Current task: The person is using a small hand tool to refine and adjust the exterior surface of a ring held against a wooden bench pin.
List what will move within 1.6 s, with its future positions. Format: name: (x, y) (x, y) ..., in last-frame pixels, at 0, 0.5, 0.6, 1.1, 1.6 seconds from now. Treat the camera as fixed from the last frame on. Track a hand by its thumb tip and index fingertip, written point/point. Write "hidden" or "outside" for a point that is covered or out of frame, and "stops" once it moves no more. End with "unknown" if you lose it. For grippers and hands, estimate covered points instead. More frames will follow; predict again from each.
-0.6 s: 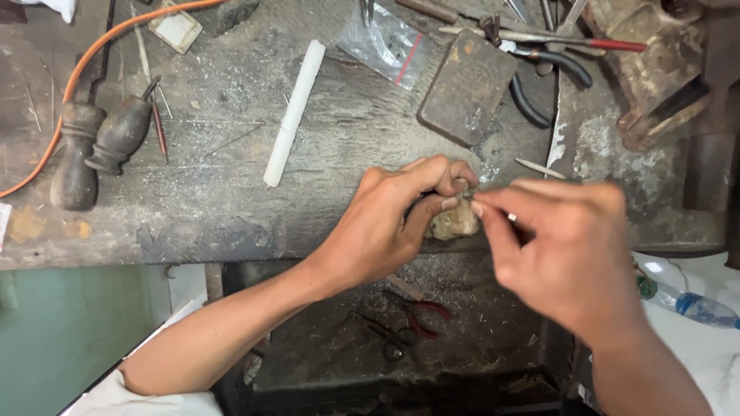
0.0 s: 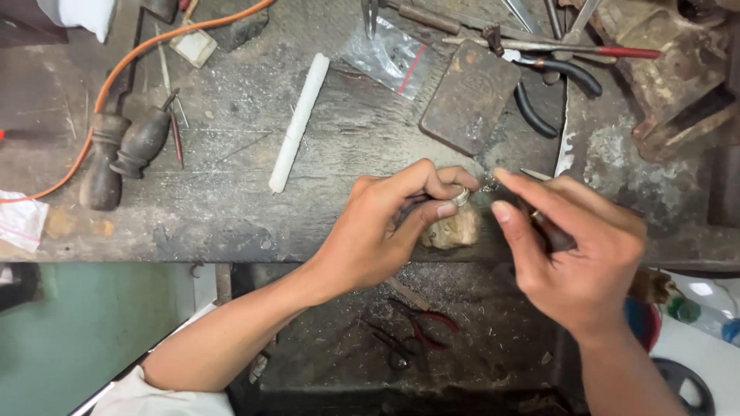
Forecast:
right hand: (494, 202)/(504, 172) (471, 210)/(474, 194) stops

